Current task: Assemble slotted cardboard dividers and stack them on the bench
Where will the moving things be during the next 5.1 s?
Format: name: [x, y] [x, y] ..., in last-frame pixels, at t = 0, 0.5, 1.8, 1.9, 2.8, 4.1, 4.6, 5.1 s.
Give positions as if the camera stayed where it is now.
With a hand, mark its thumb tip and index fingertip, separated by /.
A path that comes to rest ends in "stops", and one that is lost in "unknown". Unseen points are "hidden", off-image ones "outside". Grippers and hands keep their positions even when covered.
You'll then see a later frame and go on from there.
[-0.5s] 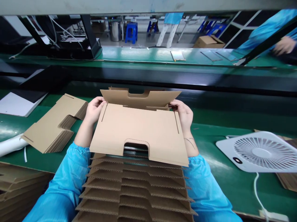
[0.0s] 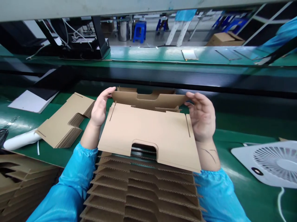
slotted brown cardboard divider: [148, 132] [148, 132] [149, 117] [151, 112] [152, 96] [149, 94] [148, 101] [146, 107]
left hand: [102, 101]/[112, 90] [108, 99]/[117, 101] [113, 102]/[114, 99] [114, 101]/[113, 100] [114, 98]/[113, 99] [116, 101]/[114, 100] unknown
right hand: [206, 114]/[195, 96] [190, 109]/[179, 105] [181, 111]/[178, 107] [180, 109]/[179, 108] [182, 106]/[179, 106] [173, 110]/[175, 109] unknown

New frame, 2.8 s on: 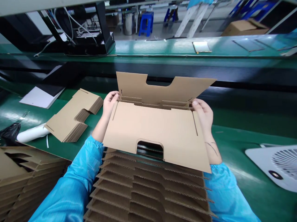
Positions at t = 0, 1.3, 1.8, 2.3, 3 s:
slotted brown cardboard divider: [159, 91] [156, 90] [154, 97] [152, 104] hidden
slotted brown cardboard divider: [154, 130] [154, 130] [154, 130] [154, 130] [153, 114]
right hand: [192, 102]/[188, 102] [182, 107]/[183, 105] unknown

